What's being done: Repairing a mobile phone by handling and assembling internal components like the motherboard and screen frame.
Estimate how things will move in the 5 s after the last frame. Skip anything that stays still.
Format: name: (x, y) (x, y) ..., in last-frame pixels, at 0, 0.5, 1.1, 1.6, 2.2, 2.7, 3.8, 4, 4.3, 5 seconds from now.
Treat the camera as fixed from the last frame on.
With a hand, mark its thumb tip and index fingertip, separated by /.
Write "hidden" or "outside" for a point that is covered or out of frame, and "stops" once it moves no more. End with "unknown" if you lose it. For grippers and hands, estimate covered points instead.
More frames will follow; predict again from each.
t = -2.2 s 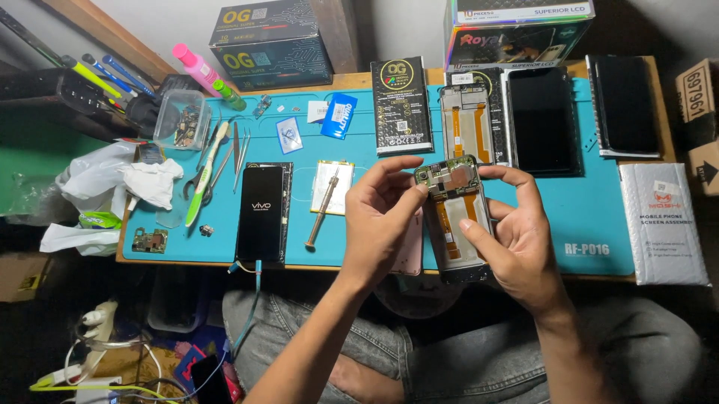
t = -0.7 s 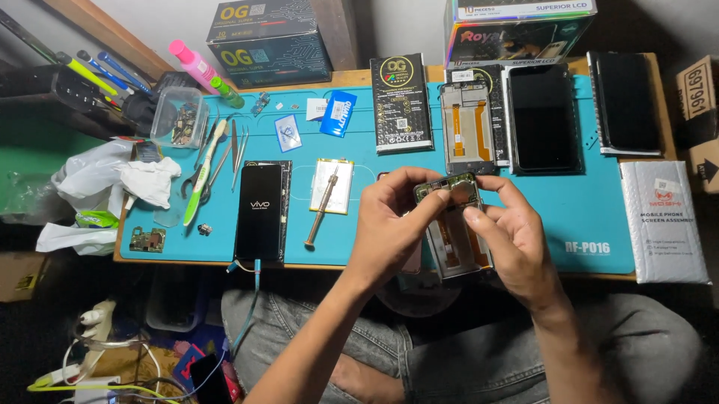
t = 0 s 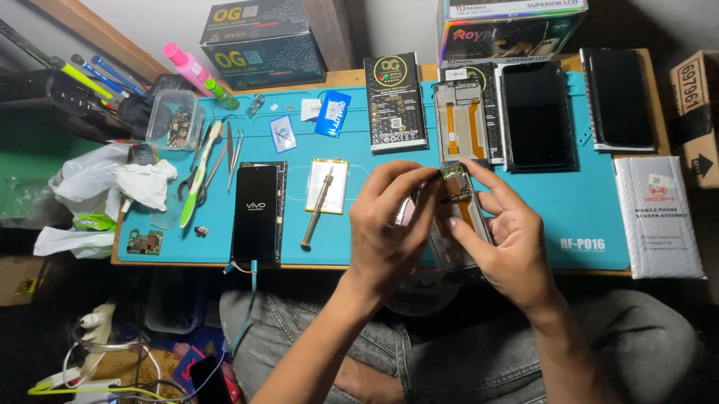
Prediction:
green phone motherboard: (449, 184) (450, 184) (452, 178) (450, 179) (451, 176) (452, 177) (418, 142) (393, 116) (388, 113) (376, 113)
phone screen frame with orange ribbon cables: (457, 222) (456, 223) (460, 221) (458, 222) (458, 219) (459, 219) (471, 209) (487, 209) (485, 212) (500, 219)
left hand: (434, 181)/(438, 171) (437, 180)/(441, 171) (418, 183)/(424, 166) (422, 184)/(426, 167) (413, 184)/(420, 158) (426, 175)/(424, 159) (399, 147)/(396, 146) (376, 115)/(374, 115) (408, 115)/(383, 84) (443, 178)/(473, 68)
right hand: (443, 223)/(453, 154) (445, 216)/(468, 155) (450, 213)/(473, 157) (448, 215)/(471, 162) (450, 212)/(475, 157) (448, 212)/(473, 159) (472, 193)/(493, 145) (468, 215)/(500, 152) (461, 237)/(475, 162) (495, 244)/(493, 187)

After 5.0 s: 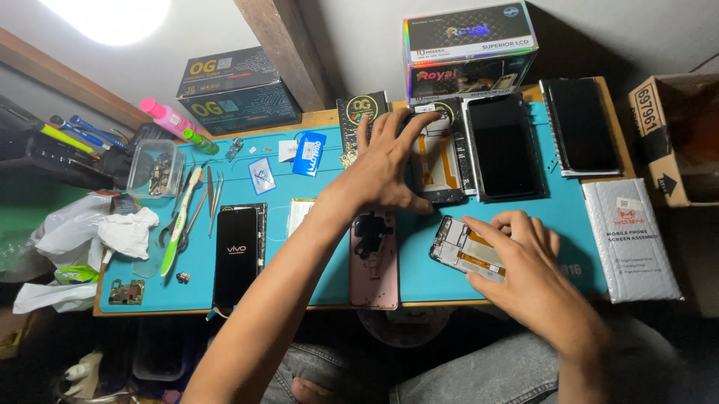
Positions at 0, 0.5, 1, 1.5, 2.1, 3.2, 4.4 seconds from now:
phone screen frame with orange ribbon cables: (477, 254) (495, 262) stops
phone screen frame with orange ribbon cables: (438, 158) (442, 224) (380, 247) (387, 247) (416, 248) (422, 254) (422, 259)
curved metal tweezers: (215, 206) (215, 206) (215, 206) (205, 177) (356, 250) (383, 273) (385, 264)
left hand: (420, 216)/(438, 114) (433, 316)/(440, 191) (208, 237)/(201, 222) (208, 193)/(209, 184) (356, 262)/(362, 254) (385, 274)/(387, 276) (378, 260)/(385, 264)
right hand: (474, 279)/(468, 223) (446, 247)/(449, 191) (390, 260)/(386, 205) (393, 264)/(394, 200) (419, 256)/(416, 199) (411, 269)/(424, 194) (411, 266)/(433, 209)

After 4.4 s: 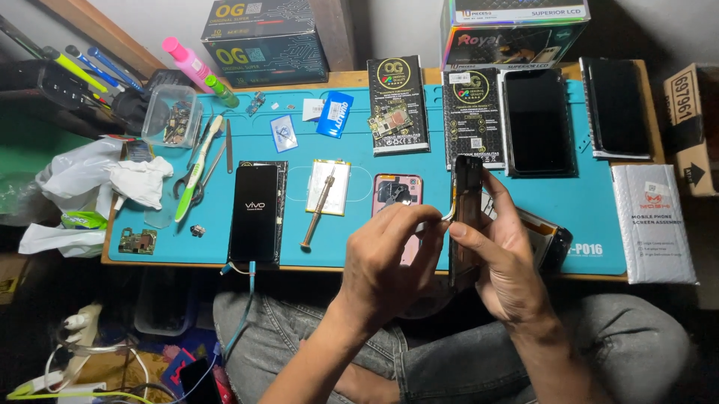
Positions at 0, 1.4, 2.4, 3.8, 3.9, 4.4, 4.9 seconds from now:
curved metal tweezers: (438, 221) (434, 219) (425, 220) (415, 192) stops
left hand: (433, 216)/(444, 219) (438, 215)/(442, 211) (434, 214)/(436, 216) (448, 196)/(436, 197) stops
right hand: (455, 228)/(477, 173) (443, 223)/(496, 163) (442, 226)/(500, 165) (457, 214)/(517, 164) stops

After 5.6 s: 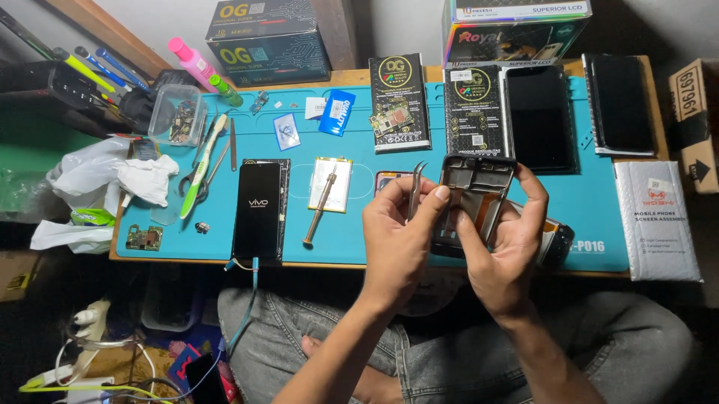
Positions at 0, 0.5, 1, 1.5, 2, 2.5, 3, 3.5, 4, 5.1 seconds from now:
phone screen frame with orange ribbon cables: (472, 209) (471, 209) (472, 208) (469, 205) (434, 207) (437, 190) (447, 176) (448, 172) (450, 175) (446, 179)
curved metal tweezers: (413, 192) (413, 190) (413, 198) (405, 202) (360, 167) (436, 211) (446, 215) (448, 214) (457, 212) (459, 211)
left hand: (452, 189)/(442, 189) (449, 192)/(437, 195) (447, 198)/(432, 182) (444, 204)/(429, 179) (416, 177)/(399, 149) (444, 213)/(449, 209) (455, 215)/(456, 208) (456, 213)/(451, 211) (459, 217)/(461, 214) (459, 217)/(459, 216)
right hand: (460, 212)/(518, 160) (458, 212)/(518, 159) (455, 210)/(516, 159) (457, 210)/(515, 161) (462, 220)/(447, 204) (467, 214)/(463, 162) (472, 211)/(470, 157) (465, 210)/(473, 153) (469, 212)/(478, 160) (464, 213)/(467, 160)

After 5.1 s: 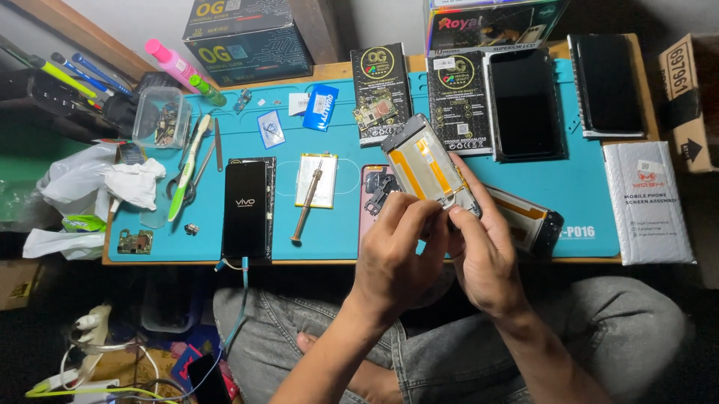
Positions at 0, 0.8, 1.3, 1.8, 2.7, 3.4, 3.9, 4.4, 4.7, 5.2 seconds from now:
curved metal tweezers: (443, 204) (441, 206) (439, 206) (440, 206) (441, 206) (421, 208) (416, 199) (416, 199) (416, 198) (416, 206)
left hand: (444, 211)/(443, 210) (437, 208)/(440, 209) (440, 210)/(436, 212) (442, 210)/(439, 209) (442, 210)/(444, 209) (428, 205)/(426, 207) (441, 203)/(435, 198) (438, 205)/(435, 206) (426, 204)/(431, 200) (442, 207)/(449, 205)
right hand: (449, 206)/(451, 152) (448, 211)/(449, 161) (447, 206)/(450, 152) (448, 207)/(451, 154) (453, 207)/(454, 158) (448, 207)/(447, 157) (448, 215)/(440, 158) (441, 220)/(428, 157) (440, 223)/(428, 160) (453, 215)/(452, 146)

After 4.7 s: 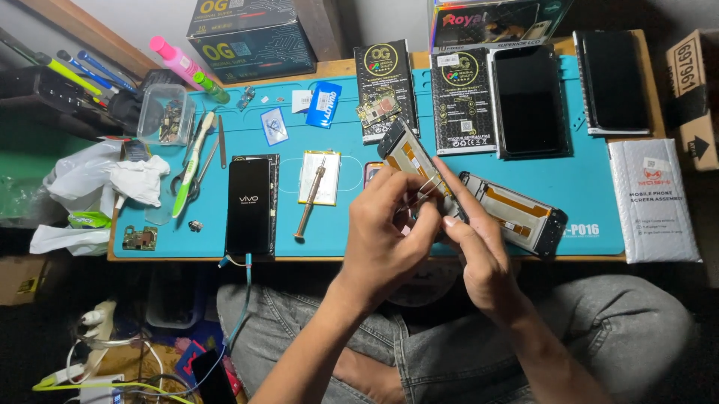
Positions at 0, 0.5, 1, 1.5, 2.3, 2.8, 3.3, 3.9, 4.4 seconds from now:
phone screen frame with orange ribbon cables: (424, 176) (439, 161) (441, 158) (429, 170) (451, 232) (453, 234) (461, 179) (492, 94) (479, 89)
curved metal tweezers: (419, 194) (419, 202) (418, 200) (436, 206) (435, 205) (439, 199) (353, 195) (299, 202) (307, 216)
tiny flex cable strip: hidden hidden hidden hidden hidden hidden (385, 181) (330, 190) (339, 198)
left hand: (429, 200)/(434, 196) (445, 203)/(452, 201) (451, 200)/(449, 191) (440, 201)/(447, 195) (437, 220)/(442, 199) (440, 210)/(439, 195) (383, 197)/(380, 181) (331, 207)/(319, 188) (339, 216)/(337, 197)
right hand: (443, 219)/(431, 156) (456, 211)/(455, 142) (458, 219)/(460, 142) (459, 226)/(447, 148) (485, 221)/(458, 205) (487, 212)/(443, 188) (528, 172)/(479, 150) (505, 57)/(512, 36) (481, 48)/(497, 34)

